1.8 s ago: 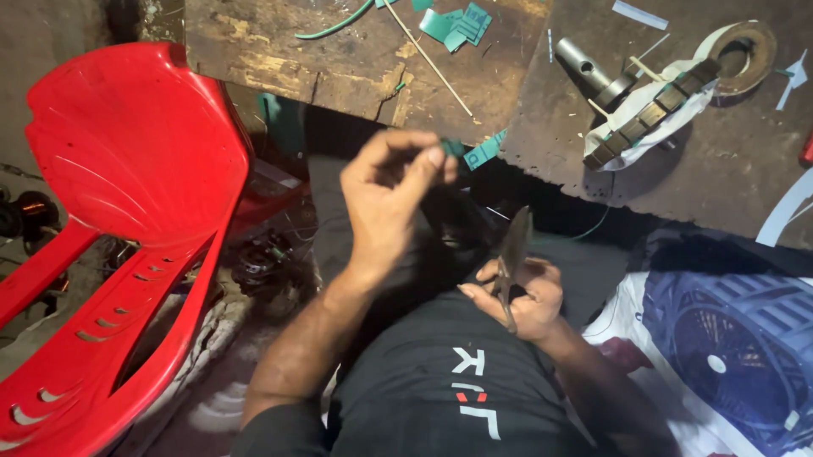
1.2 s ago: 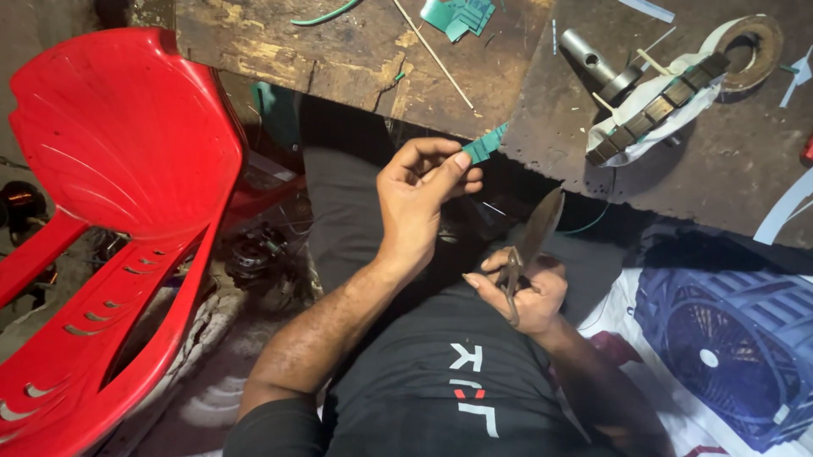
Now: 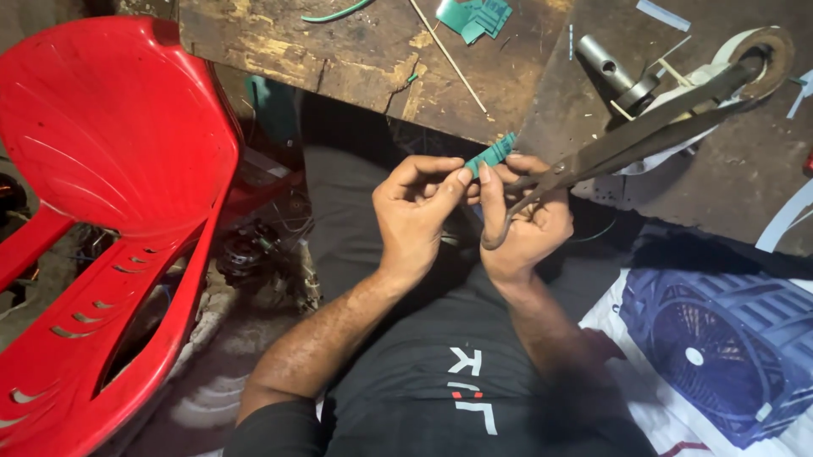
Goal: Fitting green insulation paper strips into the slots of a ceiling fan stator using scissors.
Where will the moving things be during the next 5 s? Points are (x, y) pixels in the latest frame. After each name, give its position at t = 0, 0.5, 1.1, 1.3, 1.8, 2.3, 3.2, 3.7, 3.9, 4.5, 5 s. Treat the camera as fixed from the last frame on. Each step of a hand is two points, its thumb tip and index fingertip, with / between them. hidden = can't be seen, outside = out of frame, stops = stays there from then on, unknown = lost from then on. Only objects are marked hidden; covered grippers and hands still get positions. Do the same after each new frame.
large metal scissors: (591, 159) (595, 153) (597, 149) (595, 149) (598, 146) (597, 148) (590, 181) (519, 246) (518, 236) stops
right hand: (488, 171)/(512, 157) (491, 170)/(513, 159) (490, 168)/(513, 157) (490, 168)/(512, 160) (491, 169)/(513, 157) (493, 171)/(515, 157) (498, 195)/(522, 178) (508, 314)/(523, 294) (508, 300)/(524, 281) (507, 294)/(523, 278) (507, 291)/(527, 279)

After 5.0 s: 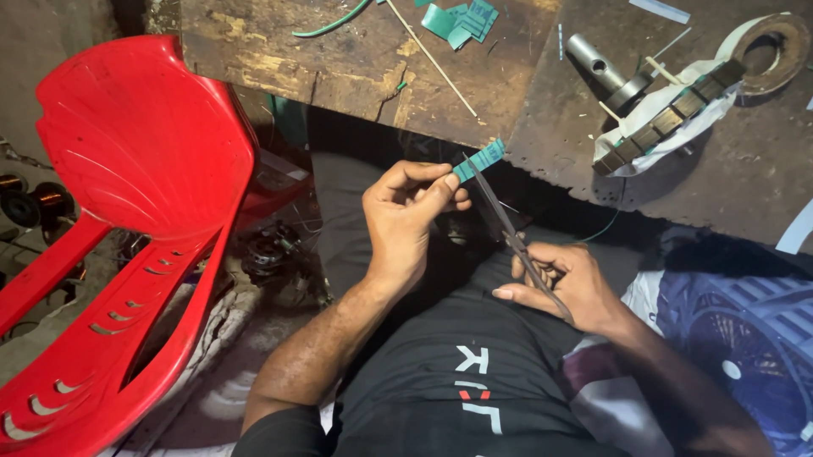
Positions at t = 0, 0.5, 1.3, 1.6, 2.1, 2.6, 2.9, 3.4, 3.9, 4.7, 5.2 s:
large metal scissors: (511, 234) (512, 234) (600, 176) (597, 176) (582, 259) (570, 243) (566, 246) (630, 230) (674, 199) (691, 211) (694, 213)
green insulation paper strip: (480, 160) (481, 157) (479, 162) (479, 162) (479, 162) (479, 162) (478, 158) (503, 214) (530, 233) (535, 239) (536, 243)
small green paper piece: hidden hidden (481, 230) (482, 223) (477, 139) (472, 50) stops
left hand: (447, 180)/(448, 171) (445, 182)/(444, 172) (459, 232)/(466, 217) (472, 232)/(482, 211) (451, 60)/(456, 46) (442, 177)/(442, 154) (460, 173)/(460, 163) (481, 221)/(482, 198) (510, 239)/(515, 220) (506, 238)/(519, 225) (506, 241)/(518, 228)
right hand: (503, 296)/(524, 283) (504, 295)/(527, 284) (504, 229)/(522, 202) (504, 226)/(523, 199) (489, 262)/(516, 242) (488, 254)/(510, 236) (485, 255)/(506, 238) (523, 231)/(561, 203) (545, 235)/(576, 202) (550, 246)/(586, 210) (550, 248)/(587, 213)

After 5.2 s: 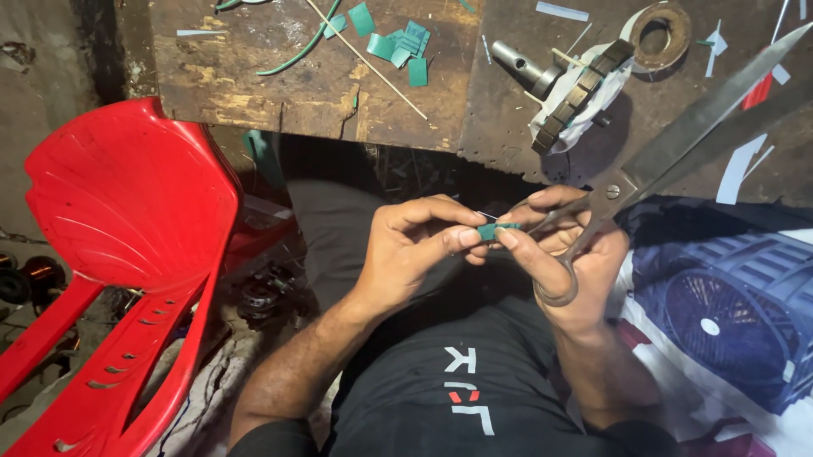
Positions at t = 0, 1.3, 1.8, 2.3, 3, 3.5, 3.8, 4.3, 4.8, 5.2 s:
large metal scissors: (630, 182) (648, 198) (499, 248) (492, 235) (492, 238) (620, 251) (648, 205) (624, 178) (644, 176) (635, 172)
green insulation paper strip: (494, 231) (503, 220) (484, 165) (482, 159) (480, 158) (482, 195) (500, 220) (512, 241) (514, 239) (512, 233)
left hand: (469, 235)/(478, 221) (475, 227)/(476, 212) (459, 172)/(456, 161) (459, 167)/(456, 156) (455, 165)/(453, 154) (463, 205)/(459, 194) (482, 233)/(478, 221) (499, 247)/(510, 223) stops
right hand: (512, 236)/(539, 198) (517, 231)/(554, 195) (459, 297)/(479, 278) (459, 290)/(478, 279) (459, 288)/(480, 282) (503, 253)/(537, 231) (515, 232)/(549, 206) (531, 244)/(549, 211) (531, 237)/(553, 206) (528, 235)/(549, 204)

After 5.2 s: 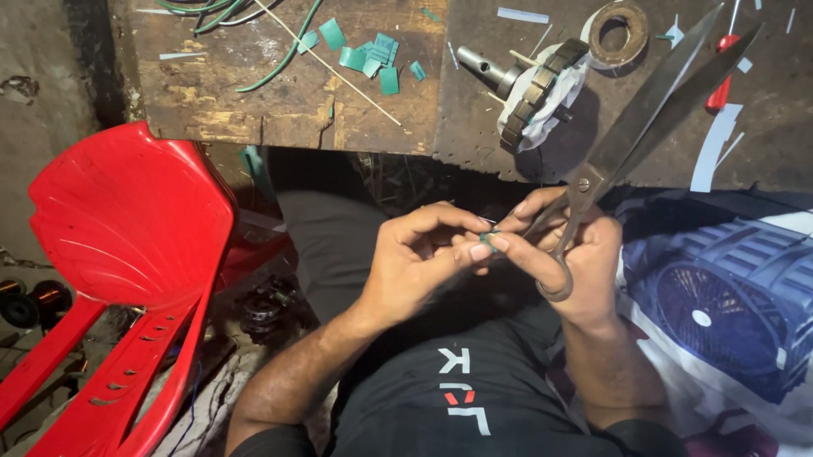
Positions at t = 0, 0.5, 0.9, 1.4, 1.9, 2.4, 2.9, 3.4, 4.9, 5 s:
large metal scissors: (596, 173) (530, 245) (511, 253) (674, 130) (647, 98) (647, 98) (647, 98) (652, 100) (522, 252) (523, 252)
green insulation paper strip: (486, 239) (470, 208) (468, 200) (464, 190) (472, 191) (489, 200) (500, 213) (519, 192) (529, 181) (528, 181)
left hand: (476, 247)/(483, 228) (461, 216)/(464, 194) (460, 209)/(463, 186) (456, 202)/(460, 172) (464, 201)/(464, 175) (426, 137)/(431, 114) (486, 236)/(501, 211) (511, 202)/(515, 185) (523, 195)/(533, 169) (522, 194)/(532, 169)
right hand: (505, 239)/(523, 208) (480, 280)/(490, 271) (474, 301)/(489, 286) (626, 190)/(673, 151) (552, 213)/(564, 192) (502, 207)/(507, 192) (516, 228)/(527, 213) (627, 187)/(637, 170) (479, 294)/(495, 277) (479, 294)/(495, 276)

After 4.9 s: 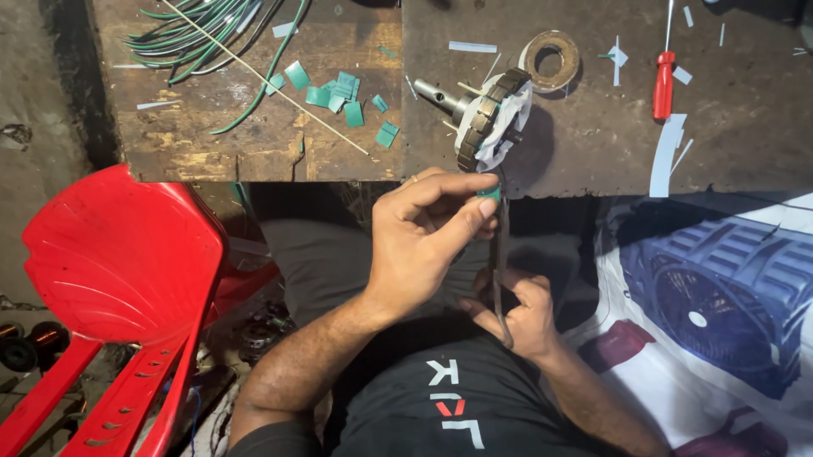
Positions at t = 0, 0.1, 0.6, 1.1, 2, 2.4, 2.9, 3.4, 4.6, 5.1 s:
large metal scissors: (498, 260) (498, 260) (500, 261) (499, 262) (614, 128) (597, 60) stops
ceiling fan stator with shaft: (490, 118) (490, 118) (490, 118) (490, 118) (490, 118) (490, 118) (490, 118) (498, 128) (506, 127) (502, 133)
green insulation paper strip: (489, 194) (488, 194) (488, 193) (488, 195) (500, 196) (504, 214) (513, 185) (501, 146) (505, 145) (514, 143)
left hand: (485, 208)/(492, 183) (484, 208)/(492, 183) (484, 206)/(491, 182) (485, 208)/(491, 183) (491, 207)/(494, 181) (489, 216)/(491, 201) (479, 200)/(479, 182) (481, 173)/(473, 129) (482, 165)/(482, 123) (485, 152)/(500, 112)
right hand: (463, 304)/(477, 286) (462, 303)/(477, 285) (463, 305)/(477, 286) (464, 306)/(478, 290) (595, 198)/(620, 151) (500, 226)/(522, 195) (512, 194)/(534, 169) (511, 155)/(518, 137) (504, 154)/(520, 132) (521, 151)/(535, 103)

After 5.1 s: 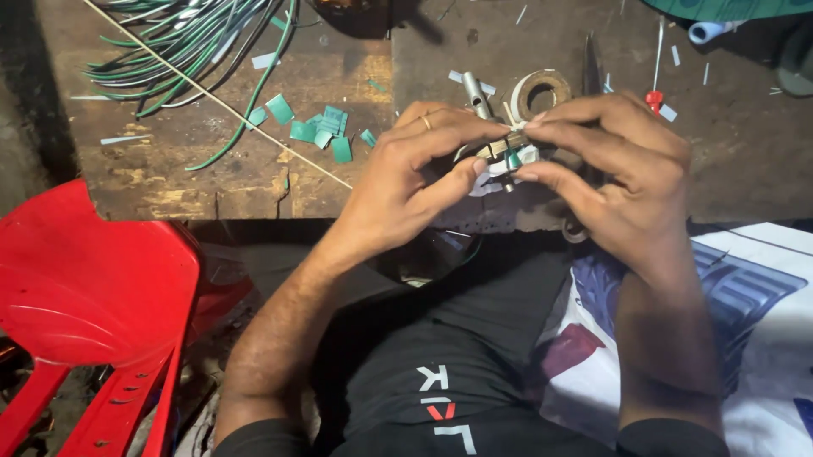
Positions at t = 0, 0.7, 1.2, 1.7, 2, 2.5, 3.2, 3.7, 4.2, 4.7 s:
ceiling fan stator with shaft: (500, 150) (505, 166) (511, 176) (517, 178) (517, 179) (521, 182) (523, 189) (523, 188) (523, 186) (527, 178)
green insulation paper strip: (513, 161) (509, 185) (507, 197) (509, 197) (509, 198) (510, 202) hidden hidden hidden hidden
left hand: (484, 171)/(499, 129) (499, 199)/(499, 159) (500, 205)/(503, 167) (503, 205)/(506, 168) (507, 206)/(509, 169) (508, 207)/(511, 173) (511, 214)/(515, 181) (512, 213)/(513, 182) (512, 214)/(513, 181) (512, 206)/(515, 168)
right hand: (520, 169)/(536, 123) (517, 192)/(531, 152) (516, 202)/(531, 161) (518, 205)/(530, 161) (517, 206)/(530, 163) (518, 211)/(535, 168) (525, 216)/(539, 177) (521, 220)/(538, 178) (522, 218)/(541, 177) (523, 212)/(545, 166)

